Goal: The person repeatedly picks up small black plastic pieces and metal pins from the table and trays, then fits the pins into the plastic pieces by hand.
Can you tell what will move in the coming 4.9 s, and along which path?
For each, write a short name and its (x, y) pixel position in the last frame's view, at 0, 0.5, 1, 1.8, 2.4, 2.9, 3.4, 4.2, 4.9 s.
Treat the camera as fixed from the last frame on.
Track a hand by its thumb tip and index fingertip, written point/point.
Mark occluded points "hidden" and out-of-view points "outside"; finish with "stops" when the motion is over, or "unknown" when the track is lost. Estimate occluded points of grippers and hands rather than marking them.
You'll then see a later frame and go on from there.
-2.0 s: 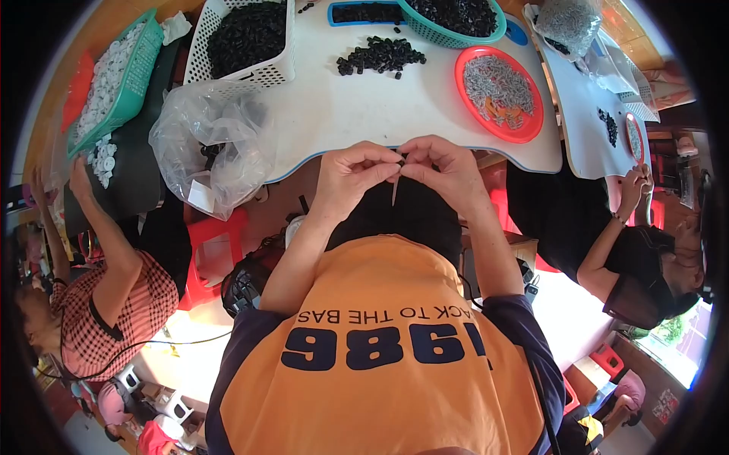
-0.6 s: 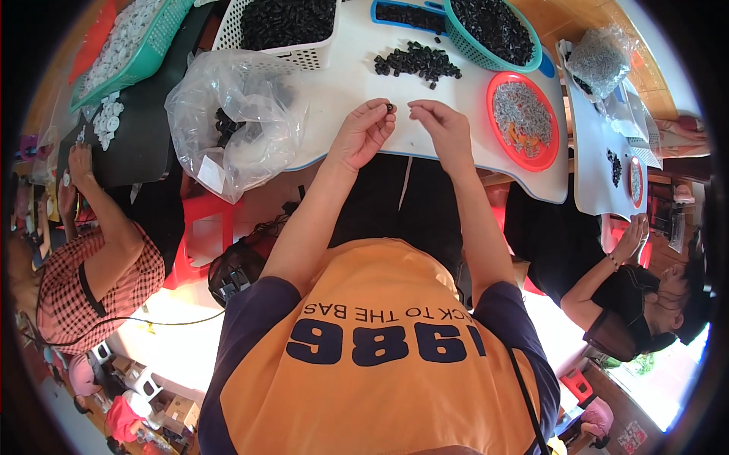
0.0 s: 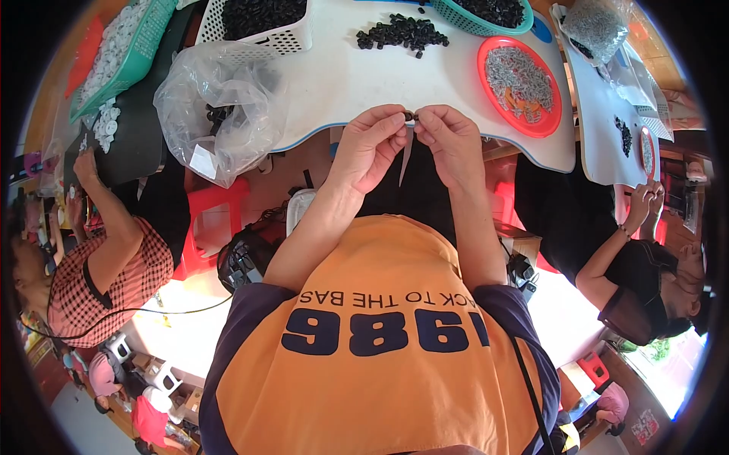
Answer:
small black plastic piece: (408, 115) (417, 121) (417, 121) (416, 129) (422, 151) (416, 143) (417, 150) (374, 72) hidden
left hand: (388, 130)/(393, 122) (399, 133)/(402, 123) (400, 133)/(403, 124) (397, 138)/(406, 134) (404, 159)/(404, 152) (403, 158)/(403, 153) (402, 166)/(402, 161) (356, 84)/(363, 78) (433, 70)/(426, 65)
right hand: (419, 127)/(413, 123) (423, 133)/(419, 127) (418, 136)/(417, 129) (403, 159)/(407, 125) (406, 177)/(407, 149) (408, 168)/(410, 142) (412, 173)/(413, 147) (428, 175)/(438, 136) (478, 202)/(476, 186)

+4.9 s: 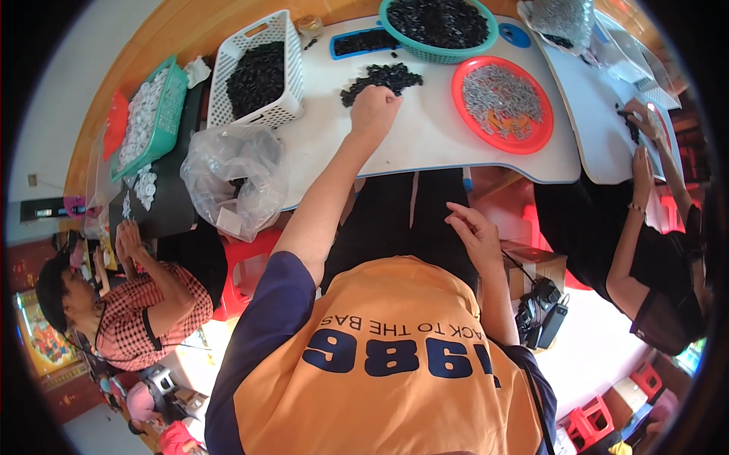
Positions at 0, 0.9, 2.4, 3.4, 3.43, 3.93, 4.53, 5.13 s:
small black plastic piece: hidden (376, 120) (371, 116) (355, 124) (354, 125) (374, 174) (340, 184) (308, 148)
left hand: (394, 114)/(388, 111) (384, 135)/(380, 131) (372, 130)/(371, 124) (351, 139)/(352, 133) (350, 141)/(351, 134) (360, 192)/(364, 180) (332, 202)/(336, 191) (304, 163)/(309, 154)
right hand: (451, 232)/(448, 217) (504, 126)/(504, 122) (489, 133)/(487, 126) (469, 133)/(468, 127) (471, 133)/(470, 126) (397, 165)/(391, 155) (342, 201)/(335, 188) (357, 132)/(359, 117)

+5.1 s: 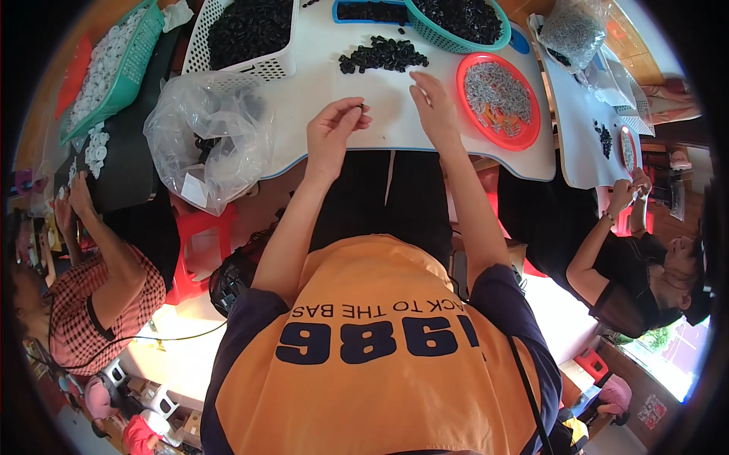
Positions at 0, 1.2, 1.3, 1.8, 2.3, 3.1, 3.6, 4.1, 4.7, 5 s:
small black plastic piece: (362, 107) (331, 90) (334, 89) (338, 93) (307, 124) (336, 308) (408, 340) (445, 363) (409, 369) (385, 360)
small black plastic insert: hidden hidden hidden hidden (391, 83) (341, 306) hidden hidden hidden hidden
left hand: (354, 123)/(360, 114) (327, 104)/(330, 97) (327, 104)/(331, 97) (332, 107)/(334, 99) (300, 143)/(304, 134) (325, 324)/(325, 311) (390, 345)/(392, 334) (429, 368)/(434, 361) (395, 372)/(403, 359) (369, 366)/(380, 348)
right hand: (409, 103)/(411, 89) (385, 63)/(384, 50) (399, 57)/(395, 47) (405, 83)/(407, 79) (384, 103)/(386, 100) (346, 319)/(345, 310) (404, 356)/(409, 349) (437, 374)/(445, 364) (399, 385)/(401, 372) (376, 375)/(379, 365)

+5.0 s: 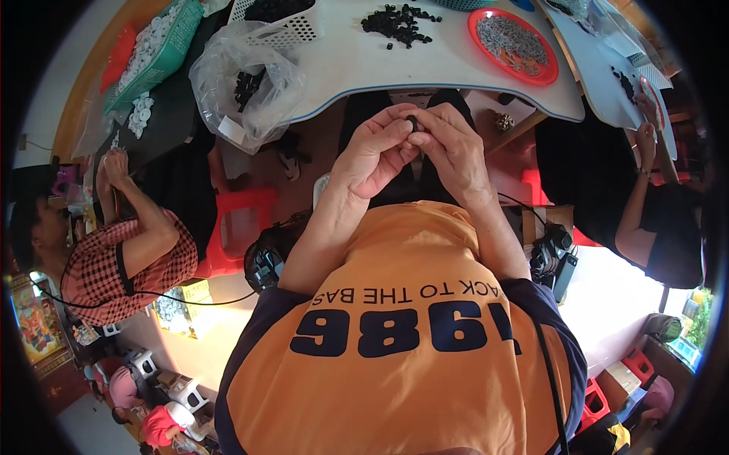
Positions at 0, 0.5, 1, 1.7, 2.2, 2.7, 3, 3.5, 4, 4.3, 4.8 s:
small black plastic piece: (412, 123) (426, 67) (428, 3) (402, 6) (423, 9) hidden hidden hidden hidden hidden hidden
small black plastic piece: (390, 45) (390, 45) (390, 45) (390, 45) (390, 45) (390, 45) (390, 45) (379, 50) (375, 58) (369, 55) (369, 54)
left hand: (394, 137)/(406, 120) (406, 76)/(421, 68) (416, 9)/(423, 7) (392, 13)/(397, 11) (411, 11)/(416, 14) outside outside (417, 18)/(414, 16) (406, 23)/(406, 20) (401, 25)/(401, 21) (400, 24)/(400, 20)
right hand: (405, 151)/(405, 124) (414, 91)/(415, 64) (416, 21)/(417, 3) (393, 18)/(392, 6) (410, 21)/(411, 9) (476, 19)/(463, 11) (526, 38)/(519, 32) (546, 47)/(541, 49) (522, 24)/(522, 24) (523, 26)/(522, 25) (514, 30)/(512, 26)

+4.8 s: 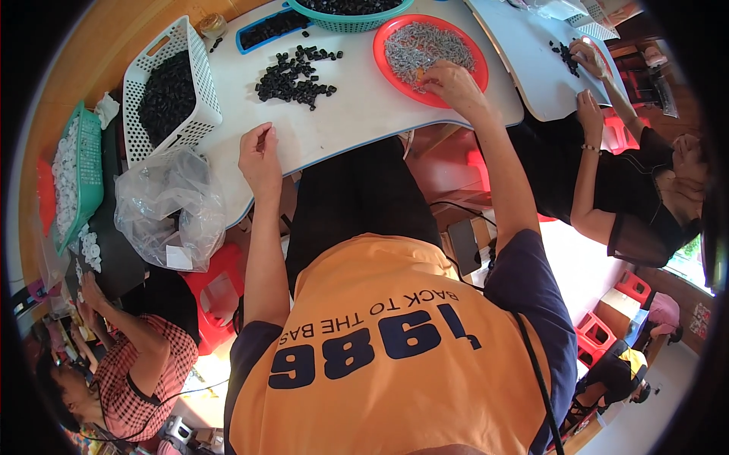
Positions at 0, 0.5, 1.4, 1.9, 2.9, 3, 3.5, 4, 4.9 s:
small black plastic piece: (270, 127) (267, 128) (296, 136) (319, 160) (312, 164) (310, 163) (289, 171) (265, 178) (288, 175)
small metal spring pin: hidden hidden (351, 112) (261, 207) (264, 204) hidden hidden hidden hidden
small black plastic insert: hidden hidden hidden hidden hidden hidden (253, 154) (241, 170) (231, 228)
left hand: (281, 149)/(279, 140) (281, 150)/(278, 140) (270, 185)/(260, 169) (270, 231)/(250, 210) (264, 228)/(256, 218) (266, 227)/(256, 215) (243, 238)/(236, 226) (208, 253)/(204, 240) (226, 253)/(222, 241)
right hand: (425, 98)/(421, 91) (425, 101)/(420, 94) (357, 130)/(353, 121) (268, 220)/(263, 210) (273, 220)/(270, 212) (272, 221)/(268, 212) (267, 173)/(261, 164) (250, 188)/(247, 182) (240, 243)/(232, 234)

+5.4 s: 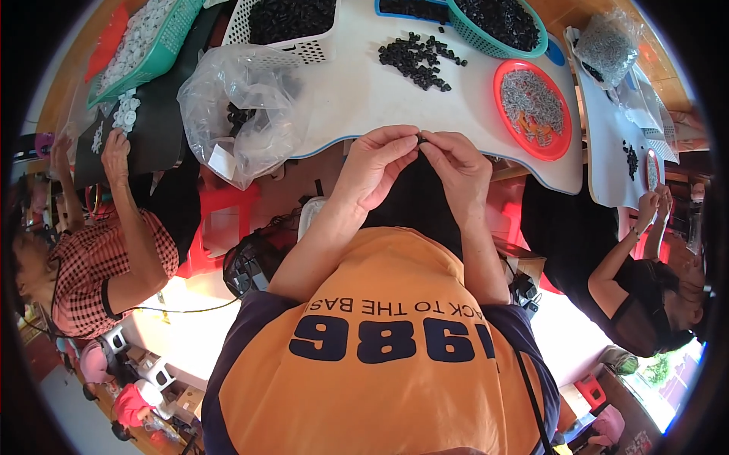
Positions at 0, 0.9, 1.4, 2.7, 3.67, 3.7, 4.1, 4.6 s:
small black plastic piece: (420, 138) (426, 157) (431, 160) (472, 207) (479, 216) (478, 216) (467, 219) (462, 200)
left hand: (401, 153)/(406, 142) (411, 168)/(418, 154) (417, 169)/(421, 159) (455, 218)/(464, 210) (460, 227)/(470, 215) (458, 228)/(468, 216) (448, 231)/(458, 221) (446, 206)/(456, 201)
right hand: (422, 160)/(421, 146) (417, 182)/(417, 159) (422, 183)/(426, 163) (452, 227)/(459, 202) (457, 237)/(464, 209) (456, 237)/(463, 210) (445, 240)/(452, 213) (439, 224)/(449, 191)

